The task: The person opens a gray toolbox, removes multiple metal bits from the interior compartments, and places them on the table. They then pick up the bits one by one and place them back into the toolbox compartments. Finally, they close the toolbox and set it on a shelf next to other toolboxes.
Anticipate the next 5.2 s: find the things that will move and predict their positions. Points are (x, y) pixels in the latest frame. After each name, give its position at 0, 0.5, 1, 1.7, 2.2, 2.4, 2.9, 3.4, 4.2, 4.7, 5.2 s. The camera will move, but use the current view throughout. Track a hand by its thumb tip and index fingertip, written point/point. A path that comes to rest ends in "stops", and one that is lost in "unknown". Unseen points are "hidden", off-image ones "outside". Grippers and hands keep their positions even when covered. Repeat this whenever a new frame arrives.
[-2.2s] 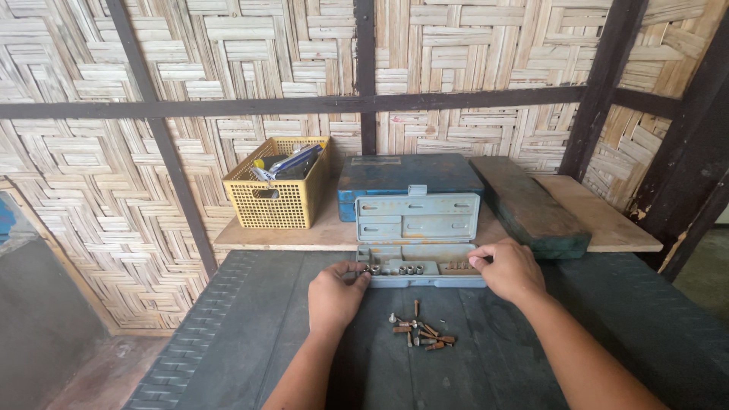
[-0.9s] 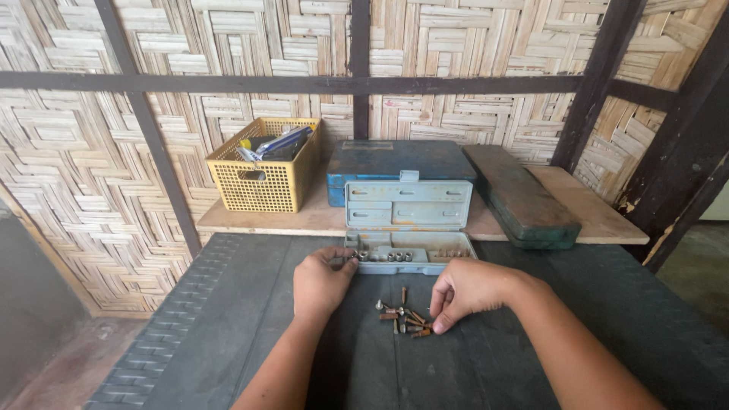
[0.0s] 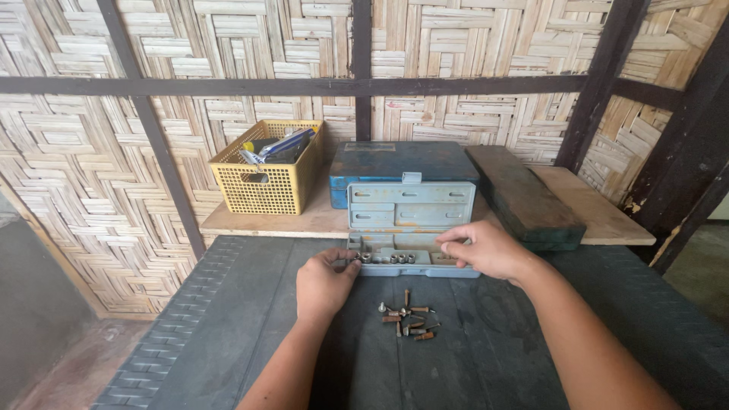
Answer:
rusty metal bit: (391, 319) (391, 319) (391, 319) (391, 319) (391, 319) (391, 319) (389, 319) (387, 257) (377, 244) (378, 250) (377, 256)
right hand: (443, 249)/(438, 243) (457, 231)/(463, 231) (402, 238)/(408, 236) (389, 257)/(390, 251) (394, 253)/(393, 249) (383, 293)/(383, 287) (392, 323)/(390, 312) (391, 262)/(391, 259) (379, 235)/(374, 227) (380, 249)/(371, 238) (394, 264)/(394, 258)

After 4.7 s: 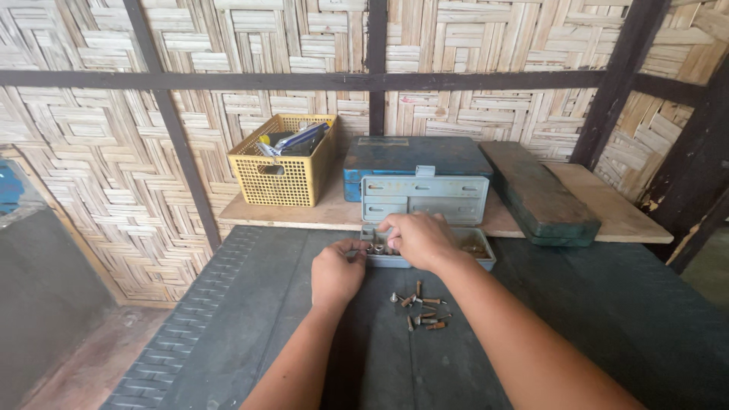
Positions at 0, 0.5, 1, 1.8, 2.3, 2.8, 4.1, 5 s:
rusty metal bit: (418, 288) (418, 288) (403, 265) (404, 233) (425, 233) hidden hidden hidden
short rusty bit: (407, 302) (407, 302) (407, 302) (407, 302) (407, 302) (407, 302) (417, 231) hidden
thin metal screw: hidden hidden hidden hidden (403, 298) (403, 298) (403, 298) (413, 239)
right hand: (391, 241)/(383, 230) (406, 256)/(405, 251) (402, 269)/(401, 268) (400, 227)/(403, 224) (424, 228)/(426, 224) (402, 268)/(400, 264) (421, 236)/(416, 232) (418, 240)/(420, 237)

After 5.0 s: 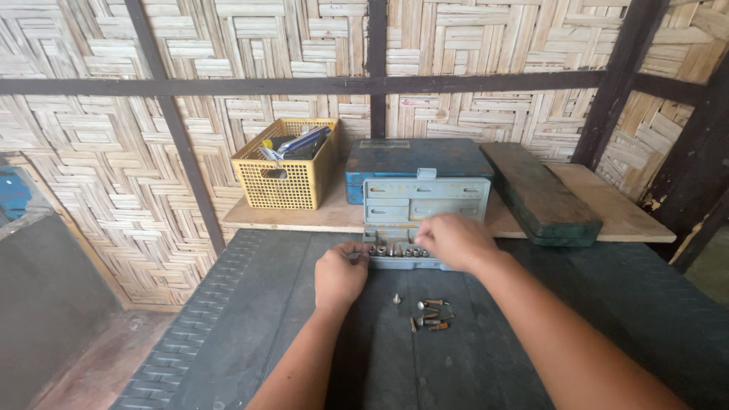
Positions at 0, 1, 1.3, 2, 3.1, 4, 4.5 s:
short silver bolt: (396, 300) (394, 298) (421, 227) hidden hidden hidden hidden
rusty metal bit: (434, 302) (434, 302) (434, 302) (433, 304) (449, 241) hidden hidden
silver-headed bolt: (425, 322) (425, 322) (425, 322) (425, 322) (425, 322) (430, 241) (446, 244)
right hand: (421, 244)/(423, 241) (398, 303)/(399, 296) (424, 230)/(429, 229) (436, 299)/(433, 291) (449, 240)/(450, 239) (430, 248)/(430, 239) (446, 242)/(446, 235)

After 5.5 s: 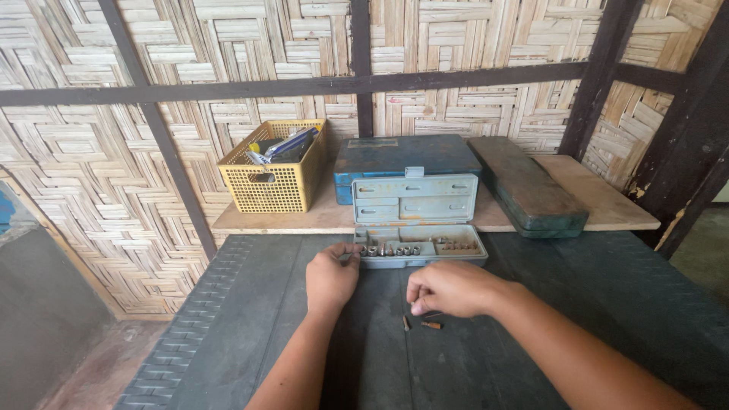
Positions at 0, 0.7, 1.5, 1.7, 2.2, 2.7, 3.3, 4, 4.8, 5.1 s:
silver-headed bolt: (415, 306) (449, 235) (453, 238) hidden hidden hidden hidden hidden hidden hidden
small thin screw: (439, 300) (439, 300) (435, 297) (440, 242) (459, 235) hidden hidden hidden hidden hidden
thin dark screw: hidden (428, 302) (428, 302) (428, 302) (428, 302) (421, 236) hidden hidden hidden hidden
thin dark nail: (437, 313) (437, 313) (437, 313) (437, 313) (437, 313) (437, 313) (436, 313) (442, 244) hidden hidden
short rusty bit: (420, 310) (420, 310) (420, 310) (420, 310) (420, 310) (420, 310) (420, 310) (414, 313) (418, 234) hidden
left hand: (355, 255)/(358, 247) (356, 253)/(358, 247) (356, 254)/(358, 247) (359, 245)/(354, 234) (426, 303)/(430, 297) (413, 238)/(420, 236) (407, 241)/(404, 237) (415, 313)/(415, 305) (415, 238)/(417, 233) (406, 230)/(405, 218)
right hand: (416, 309)/(417, 301) (442, 226)/(446, 224) (440, 300)/(435, 295) (442, 248)/(441, 241) (460, 234)/(460, 227) (450, 236)/(450, 228) (439, 314)/(438, 306) (444, 244)/(448, 242) (439, 251)/(444, 246) (434, 314)/(436, 303)

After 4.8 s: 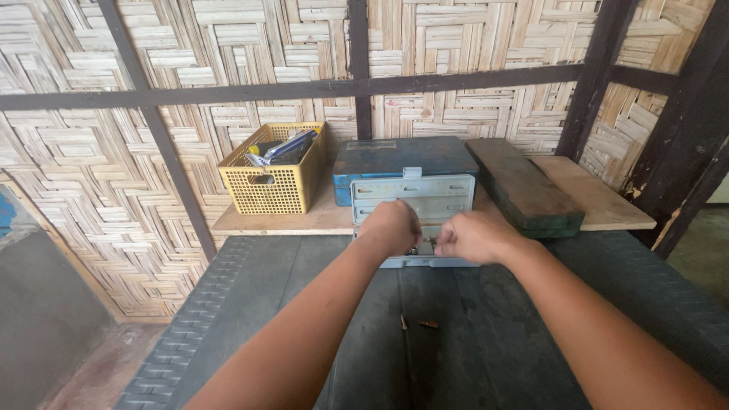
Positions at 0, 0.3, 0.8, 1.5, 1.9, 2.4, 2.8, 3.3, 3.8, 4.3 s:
rusty metal bit: (428, 325) (428, 325) (430, 322) (456, 240) (453, 241) hidden hidden hidden hidden hidden
slim metal bit: (403, 322) (403, 322) (403, 322) (407, 325) (410, 327) (435, 251) hidden hidden hidden hidden
left hand: (415, 242)/(417, 237) (407, 233)/(406, 222) (412, 239)/(413, 236) (412, 335)/(414, 315) (408, 337)/(412, 321) (438, 258)/(427, 251) (423, 233)/(425, 228) (426, 247)/(435, 244) (433, 242)/(426, 245) (392, 237)/(404, 233)
right hand: (439, 254)/(444, 249) (434, 316)/(437, 305) (433, 323)/(433, 318) (455, 238)/(456, 235) (454, 240)/(453, 239) (458, 232)/(455, 229) (461, 233)/(459, 229) (472, 245)/(447, 241) (468, 241)/(444, 236) (456, 236)/(448, 231)

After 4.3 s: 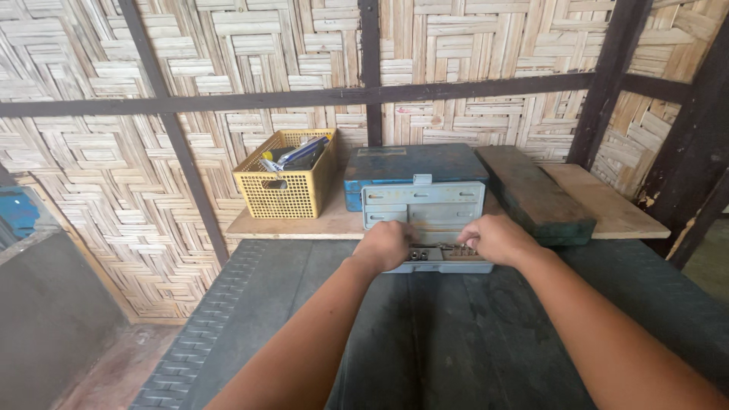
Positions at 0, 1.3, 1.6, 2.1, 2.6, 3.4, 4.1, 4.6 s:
left hand: (402, 241)/(414, 237) (402, 257)/(401, 249) (385, 226)/(379, 222) (371, 228)/(364, 228) (373, 229)/(367, 228) (376, 234)/(369, 234) (409, 236)/(403, 230) (421, 256)/(422, 251)
right hand: (466, 241)/(458, 236) (426, 255)/(425, 243) (405, 257)/(409, 253) (391, 254)/(395, 248) (398, 248)/(404, 245) (409, 246)/(411, 244) (417, 237)/(416, 216) (441, 237)/(435, 221)

